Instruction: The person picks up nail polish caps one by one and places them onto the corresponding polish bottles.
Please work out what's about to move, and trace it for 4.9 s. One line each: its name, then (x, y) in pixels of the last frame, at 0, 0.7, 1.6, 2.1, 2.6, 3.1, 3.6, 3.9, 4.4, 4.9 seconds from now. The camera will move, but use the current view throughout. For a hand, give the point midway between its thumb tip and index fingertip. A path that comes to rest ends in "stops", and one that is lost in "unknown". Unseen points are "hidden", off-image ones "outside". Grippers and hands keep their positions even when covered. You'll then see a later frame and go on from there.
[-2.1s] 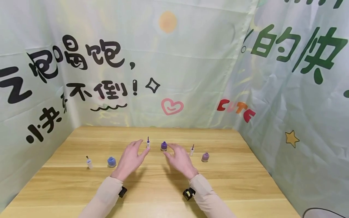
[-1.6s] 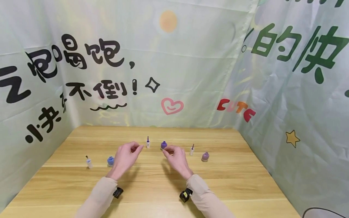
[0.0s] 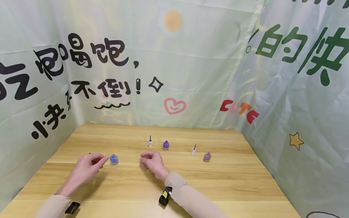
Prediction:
blue nail polish bottle: (114, 159) (114, 159) (114, 159) (113, 159) (114, 159) (114, 158) (115, 156) (119, 153) (126, 151) (138, 148)
white brush cap of the blue polish: (92, 160) (92, 160) (92, 160) (93, 160) (93, 160) (93, 160) (93, 160) (93, 160) (99, 156) (112, 152)
left hand: (109, 161) (91, 166) (92, 159) (96, 160) (96, 160) (96, 160) (97, 160) (97, 161) (102, 158) (116, 152)
right hand: (143, 159) (130, 160) (116, 161) (114, 159) (114, 159) (114, 159) (116, 156) (118, 154) (126, 152) (137, 149)

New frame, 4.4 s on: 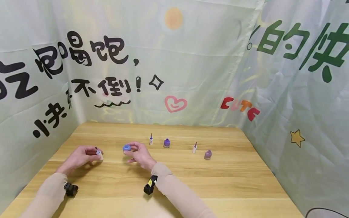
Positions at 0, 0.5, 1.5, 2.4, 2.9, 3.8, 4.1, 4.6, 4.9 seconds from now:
blue nail polish bottle: (127, 149) (138, 146) (154, 148) (159, 147) (159, 148) (158, 150) stops
white brush cap of the blue polish: (100, 154) (113, 150) (135, 142) (140, 138) (144, 135) (150, 134) (151, 133) stops
left hand: (103, 156) (117, 150) (138, 142) (145, 137) (149, 134) (153, 133) (155, 132) (156, 134) (157, 135)
right hand: (126, 150) (138, 147) (154, 149) (159, 147) (159, 148) (158, 150) stops

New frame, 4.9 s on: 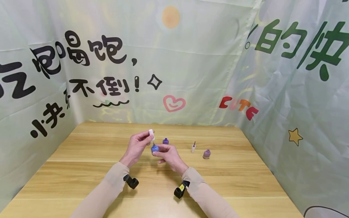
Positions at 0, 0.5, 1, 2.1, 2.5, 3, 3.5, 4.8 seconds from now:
white brush cap of the blue polish: (152, 134) (154, 137) (157, 141) (157, 144) (158, 143) stops
left hand: (155, 134) (158, 137) (160, 140) (160, 145) (163, 144) (163, 143) (163, 142) (163, 140)

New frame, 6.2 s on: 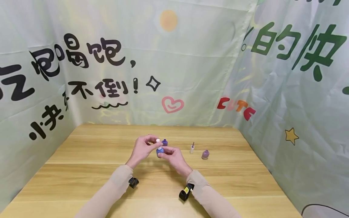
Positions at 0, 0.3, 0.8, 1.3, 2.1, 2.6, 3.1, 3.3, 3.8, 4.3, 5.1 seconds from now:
blue nail polish bottle: (160, 152) (160, 152) (158, 153) (159, 151) (158, 154) (159, 151) (159, 152) (156, 153) (155, 154) (153, 153) (148, 154)
white brush cap of the blue polish: (159, 144) (158, 143) (158, 144) (158, 142) (157, 143) (158, 142) (158, 143) (156, 143) (153, 144) (153, 144) (148, 144)
left hand: (163, 142) (163, 142) (163, 142) (163, 140) (162, 142) (162, 141) (163, 142) (161, 143) (158, 143) (158, 144) (146, 142)
right hand: (160, 152) (160, 152) (160, 152) (159, 150) (159, 152) (160, 150) (159, 151) (157, 152) (155, 153) (154, 153) (148, 153)

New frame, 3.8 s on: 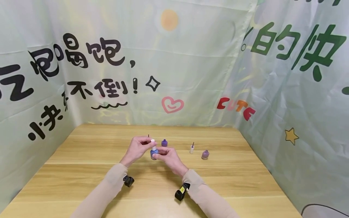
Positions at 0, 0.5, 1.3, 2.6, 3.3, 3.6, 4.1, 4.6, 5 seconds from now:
blue nail polish bottle: (154, 154) (153, 153) (148, 154) (131, 158) (114, 160) (113, 159) (109, 159) stops
white brush cap of the blue polish: (153, 144) (153, 144) (148, 144) (131, 149) (115, 153) (113, 152) (109, 152) stops
left hand: (158, 143) (158, 144) (146, 142) (116, 146) (104, 146) (102, 145) (95, 144) (90, 143) (93, 146)
right hand: (155, 153) (154, 153) (148, 153) (130, 158) (114, 160) (112, 160) (109, 160) stops

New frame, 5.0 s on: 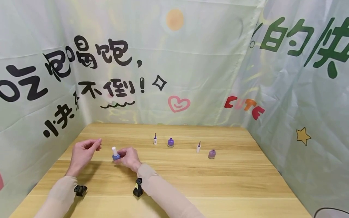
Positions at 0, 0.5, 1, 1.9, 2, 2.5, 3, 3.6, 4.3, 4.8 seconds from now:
left hand: (102, 143) (105, 149) (118, 152) (141, 148) (143, 148) (147, 143) (150, 141) (153, 138) (154, 138) (158, 139)
right hand: (117, 159) (125, 159) (136, 156) (158, 147) (160, 147) (169, 147) (175, 146) (177, 142) (173, 143) (172, 143)

